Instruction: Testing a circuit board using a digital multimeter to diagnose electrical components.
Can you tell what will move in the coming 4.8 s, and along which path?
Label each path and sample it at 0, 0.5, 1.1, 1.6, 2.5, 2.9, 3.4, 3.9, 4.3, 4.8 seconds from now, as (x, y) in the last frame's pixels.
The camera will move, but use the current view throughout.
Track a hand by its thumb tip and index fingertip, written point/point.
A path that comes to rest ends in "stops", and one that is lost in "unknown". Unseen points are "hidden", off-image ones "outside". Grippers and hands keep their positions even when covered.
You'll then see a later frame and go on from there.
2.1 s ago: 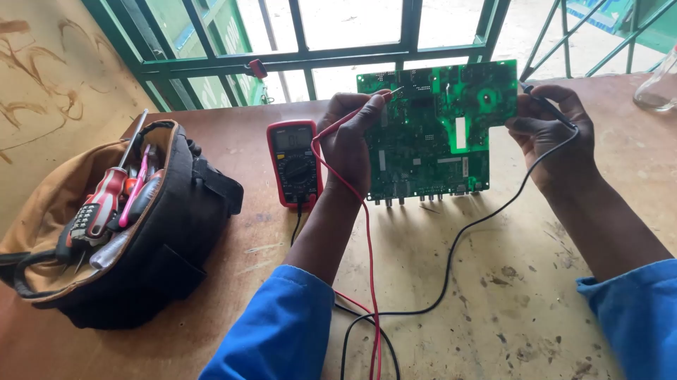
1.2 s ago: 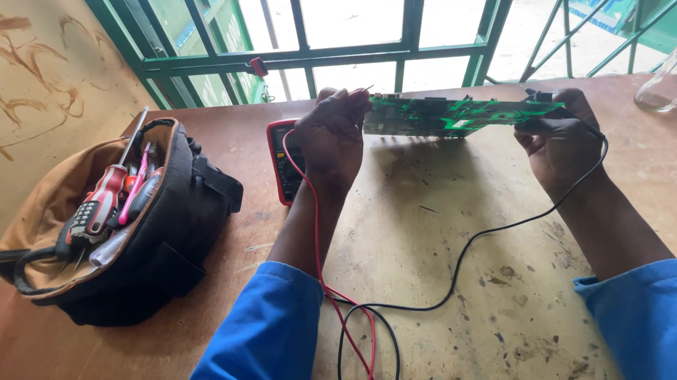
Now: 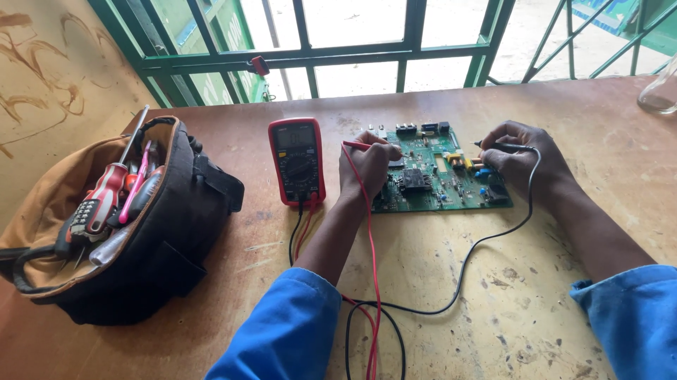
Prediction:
red multimeter probe: (366, 148) (382, 150) (433, 155) stops
black multimeter probe: (504, 147) (498, 129) (472, 131) (467, 136) (464, 140) stops
left hand: (395, 151)/(392, 153) (412, 161)/(406, 159) (448, 177)/(444, 171) (445, 179)/(435, 173) (443, 180)/(434, 174) (445, 181)/(436, 174) (443, 180)/(436, 172) stops
right hand: (484, 155)/(481, 152) (482, 134)/(481, 133) (468, 128)/(465, 129) (470, 129)/(458, 129) (460, 137)/(450, 130) (462, 137)/(451, 130) (462, 135)/(450, 131) (459, 138)/(446, 132) stops

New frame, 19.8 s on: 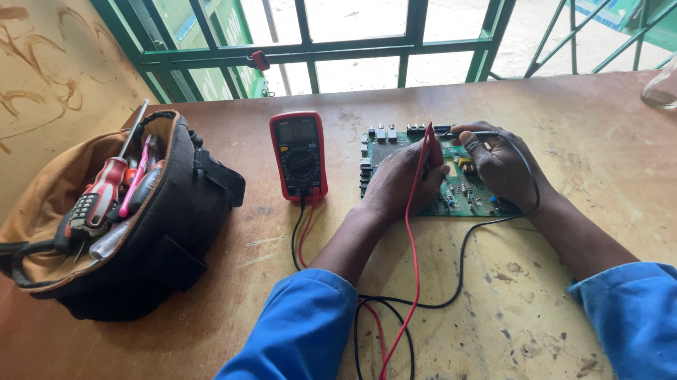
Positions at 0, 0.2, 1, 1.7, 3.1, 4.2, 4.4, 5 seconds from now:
black multimeter probe: (467, 134) (468, 135) (465, 137) (471, 136) (484, 132) (482, 129) (482, 130) (491, 134)
right hand: (466, 130)/(452, 128) (464, 131)/(452, 127) (459, 135)/(449, 130) (468, 132)/(456, 128) (482, 128)/(471, 135) (475, 124)/(464, 131) (473, 124)/(463, 130) (481, 118)/(472, 142)

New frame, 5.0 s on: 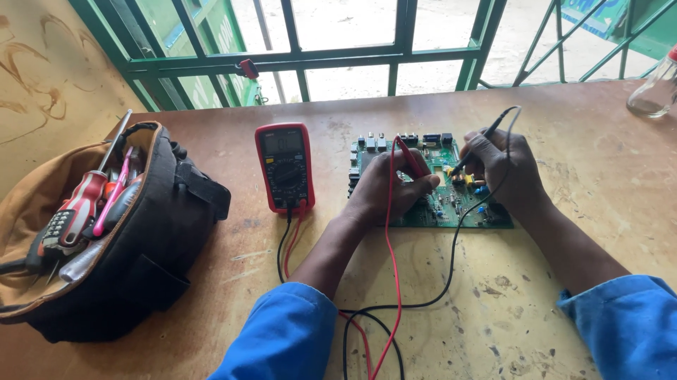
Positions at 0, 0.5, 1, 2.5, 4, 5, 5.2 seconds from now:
red multimeter probe: (413, 160) (418, 170) (420, 172) (425, 179) (429, 183) (373, 143) (382, 148)
black multimeter probe: (476, 146) (470, 152) (468, 153) (477, 147) (472, 150) (470, 145) (457, 145)
left hand: (436, 180)/(430, 180) (440, 190)/(437, 185) (437, 194)/(436, 186) (446, 200)/(444, 189) (446, 203)/(447, 189) (403, 142)/(395, 143) (402, 139)/(399, 151)
right hand: (466, 130)/(458, 154) (452, 144)/(448, 165) (449, 144)/(448, 167) (463, 142)/(459, 163) (456, 143)/(454, 170) (458, 136)/(454, 151) (452, 139)/(447, 143)

